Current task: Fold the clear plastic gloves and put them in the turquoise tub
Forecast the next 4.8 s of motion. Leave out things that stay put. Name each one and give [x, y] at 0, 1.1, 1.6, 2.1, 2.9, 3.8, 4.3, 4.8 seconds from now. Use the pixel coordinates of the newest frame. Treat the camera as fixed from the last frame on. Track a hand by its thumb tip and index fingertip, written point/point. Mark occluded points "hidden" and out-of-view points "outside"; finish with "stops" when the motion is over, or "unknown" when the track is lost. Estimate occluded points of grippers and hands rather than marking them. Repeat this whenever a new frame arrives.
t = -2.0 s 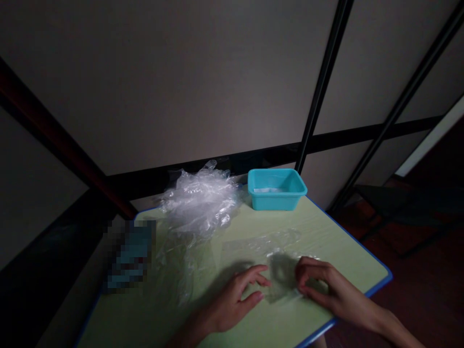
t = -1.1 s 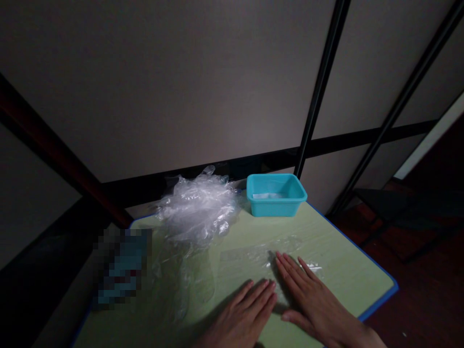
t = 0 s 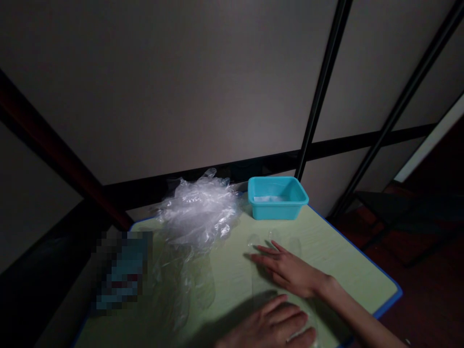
clear plastic glove: [277, 288] [280, 291] [279, 292] [279, 296] [278, 301] [282, 286] [281, 278] [275, 256]
left hand: outside/[312, 338] [268, 327]/[275, 274] [251, 249]/[282, 263] [254, 252]/[282, 263] [245, 260]/[270, 272] [264, 298]/[279, 291] [266, 284]/[275, 283] [262, 254]/[264, 262]
right hand: [274, 274]/[250, 257] [281, 298]/[270, 253] [303, 272]/[282, 245] [297, 281]/[280, 251] outside [310, 321]/[291, 300] [306, 300]/[289, 289] [293, 255]/[294, 276]

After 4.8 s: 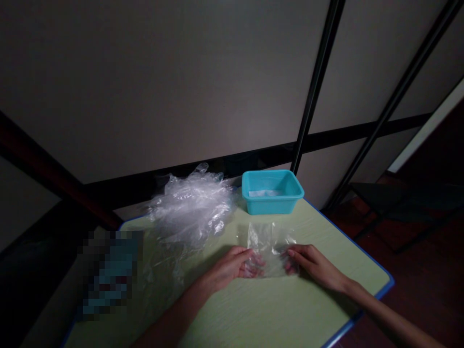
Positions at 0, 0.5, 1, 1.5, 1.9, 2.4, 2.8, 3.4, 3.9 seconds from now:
clear plastic glove: [270, 251] [269, 250] [268, 251] [267, 251] [264, 252] [260, 251] [259, 249] [263, 253] [264, 252]
left hand: [257, 249]/[259, 257] [247, 249]/[243, 236] [255, 299]/[262, 260] [257, 317]/[260, 268] [258, 286]/[257, 249] [269, 264]/[258, 234] [266, 266]/[257, 234] [239, 271]/[245, 243] [244, 287]/[256, 272]
right hand: [288, 250]/[289, 270] [293, 248]/[293, 232] [299, 300]/[286, 259] [298, 313]/[285, 263] [284, 281]/[276, 245] [266, 259]/[262, 235] [266, 261]/[262, 236] [289, 265]/[280, 252] [293, 274]/[293, 279]

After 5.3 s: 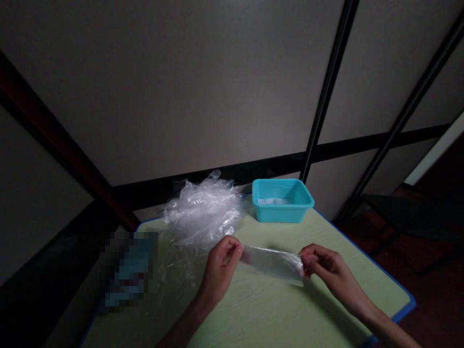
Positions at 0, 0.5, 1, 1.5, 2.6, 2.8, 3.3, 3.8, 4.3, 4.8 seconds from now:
clear plastic glove: [273, 262] [271, 272] [269, 272] [268, 274] [269, 276] [269, 276] [270, 275] stops
left hand: [242, 246]/[242, 254] [264, 232]/[265, 235] [240, 251]/[246, 244] [241, 279]/[252, 264] [284, 290]/[266, 248] [283, 290]/[266, 248] [282, 290]/[266, 247] [260, 281]/[252, 245] [259, 248]/[273, 253] [249, 252]/[263, 257]
right hand: [302, 256]/[300, 265] [296, 275]/[303, 280] [286, 256]/[279, 239] [275, 268]/[270, 239] [269, 265]/[264, 240] [269, 266]/[264, 240] unknown

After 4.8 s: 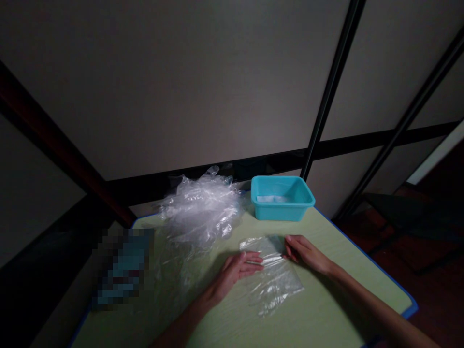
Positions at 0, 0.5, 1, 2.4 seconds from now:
left hand: [246, 252]/[260, 257] [235, 249]/[252, 253] [237, 250]/[254, 255] [239, 251]/[256, 256]
right hand: [286, 236]/[292, 259] [308, 281]/[308, 285] [312, 292]/[315, 298] [300, 280]/[288, 276]

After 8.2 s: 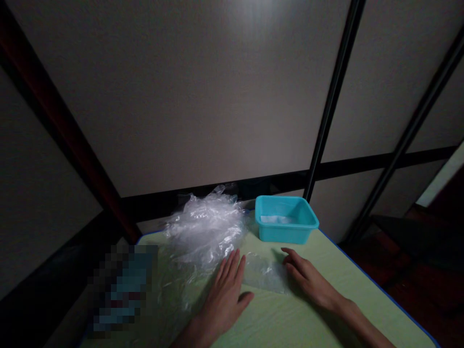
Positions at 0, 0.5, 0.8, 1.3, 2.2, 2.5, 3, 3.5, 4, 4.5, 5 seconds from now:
clear plastic glove: [262, 273] [267, 284] [266, 279] [266, 279] stops
left hand: [246, 293]/[245, 258] [263, 328]/[274, 284] outside/[285, 299] outside/[289, 302] outside/[291, 301] unknown
right hand: [287, 265]/[280, 252] [302, 312]/[293, 313] [301, 323]/[289, 313] [299, 324]/[287, 312] [299, 324]/[288, 310] [299, 326]/[285, 307] [297, 324]/[286, 310] [299, 324]/[286, 308] [289, 305]/[295, 315] [285, 308]/[280, 308] [287, 309]/[277, 301]

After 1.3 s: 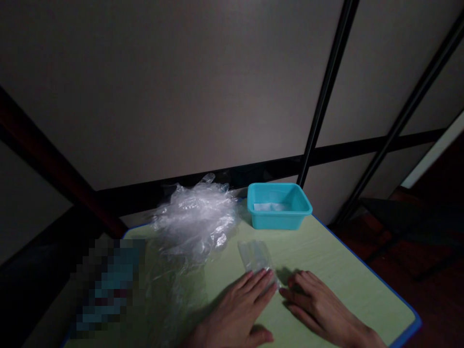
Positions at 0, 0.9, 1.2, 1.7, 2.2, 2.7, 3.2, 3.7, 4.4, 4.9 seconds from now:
clear plastic glove: [259, 267] [260, 266] [260, 267] [261, 269] [260, 270] [260, 269] [262, 269] [262, 267] [262, 255] [260, 252]
left hand: [270, 343]/[281, 287] [281, 345]/[283, 286] unknown
right hand: [291, 307]/[279, 296] [291, 307]/[280, 294] [291, 309]/[277, 292] [289, 306]/[278, 294] [291, 307]/[278, 293] [281, 290]/[287, 298] [277, 292]/[272, 292] [279, 294]/[270, 286] [261, 246]/[268, 249] [266, 241]/[267, 237]

